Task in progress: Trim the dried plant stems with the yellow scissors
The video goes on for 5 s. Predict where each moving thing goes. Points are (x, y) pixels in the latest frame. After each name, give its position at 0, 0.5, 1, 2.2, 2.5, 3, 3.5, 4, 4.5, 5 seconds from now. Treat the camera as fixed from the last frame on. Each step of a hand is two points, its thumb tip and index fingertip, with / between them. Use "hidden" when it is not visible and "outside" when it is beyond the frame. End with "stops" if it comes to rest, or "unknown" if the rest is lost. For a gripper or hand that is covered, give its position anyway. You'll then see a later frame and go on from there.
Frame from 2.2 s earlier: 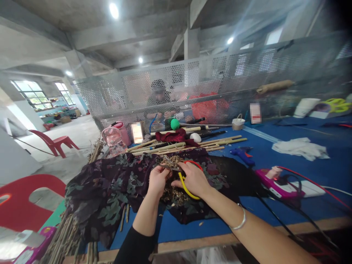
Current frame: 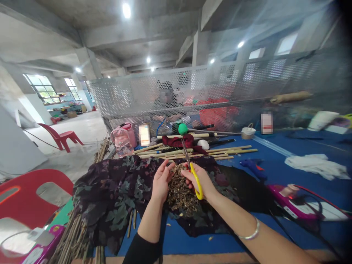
yellow-handled scissors: (192, 169) (197, 169) (203, 165) (193, 183) (192, 183) (192, 184) (192, 183) (191, 183) (194, 180) (192, 182)
small bunch of dried plant stems: hidden (187, 168) (190, 171) (178, 170) (176, 169) (177, 170) (175, 170) (174, 170) hidden hidden
left hand: (169, 166)/(168, 161) (185, 173)/(182, 163) (190, 174)/(192, 173) (180, 171)/(180, 171) (177, 169)/(176, 169) (181, 172)/(174, 170) (178, 170)/(170, 170) (176, 171)/(169, 172) (169, 188)/(163, 182) (166, 176)/(163, 175)
right hand: (181, 171)/(183, 166) (185, 172)/(186, 166) (191, 169)/(194, 161) (186, 186)/(188, 176) (186, 187)/(187, 177) (184, 188)/(187, 175) (185, 190)/(187, 174) (186, 187)/(187, 179) (188, 182)/(188, 174) (185, 185)/(187, 177)

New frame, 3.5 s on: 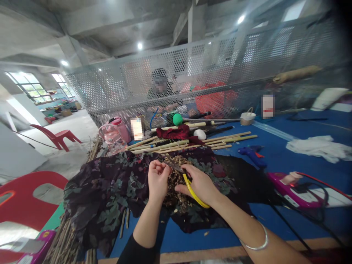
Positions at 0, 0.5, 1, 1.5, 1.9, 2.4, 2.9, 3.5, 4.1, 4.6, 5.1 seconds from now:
small bunch of dried plant stems: (166, 166) (165, 165) hidden hidden hidden hidden hidden hidden hidden (164, 170) (170, 172)
left hand: (169, 165)/(161, 165) (167, 166)/(160, 168) (162, 183)/(156, 177) (159, 171)/(156, 170) (158, 186)/(152, 181) (153, 176)/(155, 179) (158, 182)/(154, 179) (157, 175)/(152, 169) (158, 186)/(157, 189) (166, 165)/(164, 169) (172, 169)/(172, 172)
right hand: (177, 185)/(180, 168) (178, 182)/(181, 173) (181, 176)/(182, 167) (178, 180)/(180, 170) (178, 180)/(180, 171) (178, 181)/(179, 172) (178, 180)/(180, 171) (178, 180)/(179, 171) (178, 181)/(179, 172) (177, 182)/(179, 166) (176, 187)/(178, 169)

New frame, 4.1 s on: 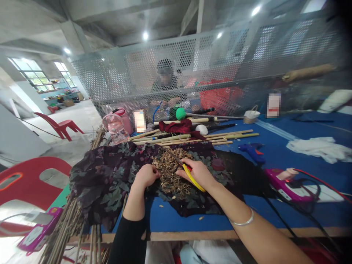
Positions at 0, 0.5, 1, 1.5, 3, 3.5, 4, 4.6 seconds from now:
left hand: (158, 175)/(157, 177) (167, 155)/(165, 159) (173, 159)/(173, 162) (172, 159)/(173, 164) (171, 161)/(171, 159) (169, 162)/(172, 164) (170, 161)/(171, 164) (169, 161)/(172, 161)
right hand: (178, 170)/(180, 163) (177, 172)/(180, 157) (176, 176)/(179, 160) (175, 175)/(177, 165) (174, 179)/(177, 161) (174, 177)/(177, 161) (176, 172)/(178, 162) (175, 175)/(178, 160)

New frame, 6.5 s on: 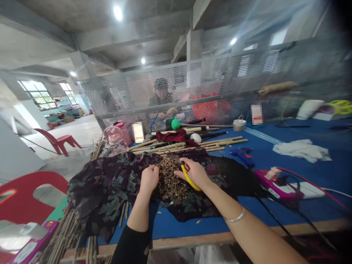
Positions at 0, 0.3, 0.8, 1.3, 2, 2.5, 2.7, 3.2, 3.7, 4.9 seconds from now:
yellow-handled scissors: (184, 169) (179, 172) (178, 174) (179, 174) (187, 165) (188, 164) (187, 164) (179, 173) stops
small bunch of dried plant stems: (163, 165) (161, 164) (165, 166) (161, 165) (166, 167) (169, 169) (171, 169) (164, 166) stops
left hand: (158, 167)/(158, 175) (162, 162)/(164, 164) (167, 164)/(169, 169) (161, 165)/(162, 172) (165, 171)/(166, 169) (175, 173)/(177, 169) (172, 171)/(174, 171) (164, 161)/(164, 162) (167, 164)/(166, 161) (166, 165)/(159, 163)
right hand: (177, 172)/(180, 162) (173, 180)/(175, 164) (170, 182)/(173, 165) (172, 180)/(173, 166) (179, 169)/(182, 159) (180, 167)/(183, 158) (179, 168)/(182, 159) (172, 182)/(174, 164) (171, 181)/(175, 164) (171, 181)/(172, 169)

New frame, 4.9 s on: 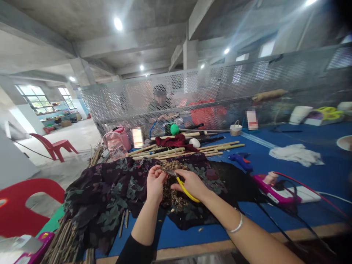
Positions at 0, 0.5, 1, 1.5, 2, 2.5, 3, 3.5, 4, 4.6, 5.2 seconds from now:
yellow-handled scissors: (179, 180) (179, 180) (179, 180) (179, 178) (185, 175) (199, 162) (196, 165) stops
left hand: (166, 171)/(160, 168) (165, 170)/(159, 169) (168, 172)/(160, 167) (166, 170)/(158, 166) (158, 171)/(158, 169) (187, 170)/(181, 163) (168, 174)/(168, 173) unknown
right hand: (172, 187)/(172, 174) (172, 186)/(174, 177) (172, 187)/(175, 171) (172, 186)/(174, 171) (177, 180)/(179, 169) (191, 160)/(191, 159) (187, 163)/(188, 159) stops

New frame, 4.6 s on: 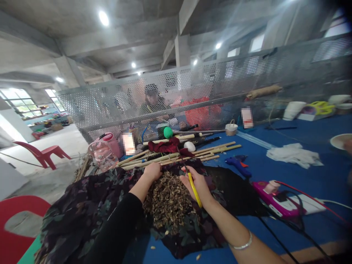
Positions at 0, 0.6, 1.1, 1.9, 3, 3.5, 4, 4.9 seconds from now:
yellow-handled scissors: (190, 176) (190, 176) (192, 174) (178, 189) (174, 191) stops
small bunch of dried plant stems: hidden hidden hidden (157, 178) (163, 184) (158, 183) stops
left hand: (160, 173)/(160, 172) (155, 168)/(155, 165) (168, 174)/(168, 173) (157, 177)/(156, 175) (164, 184)/(164, 184) (159, 184)/(161, 182) (159, 185)/(163, 189) (159, 185)/(163, 186)
right hand: (181, 176)/(182, 171) (181, 176)/(182, 171) (182, 175)/(184, 170) (169, 196)/(172, 178) (166, 196)/(169, 184) (167, 198)/(170, 189) (166, 203)/(168, 182) (167, 201)/(169, 186)

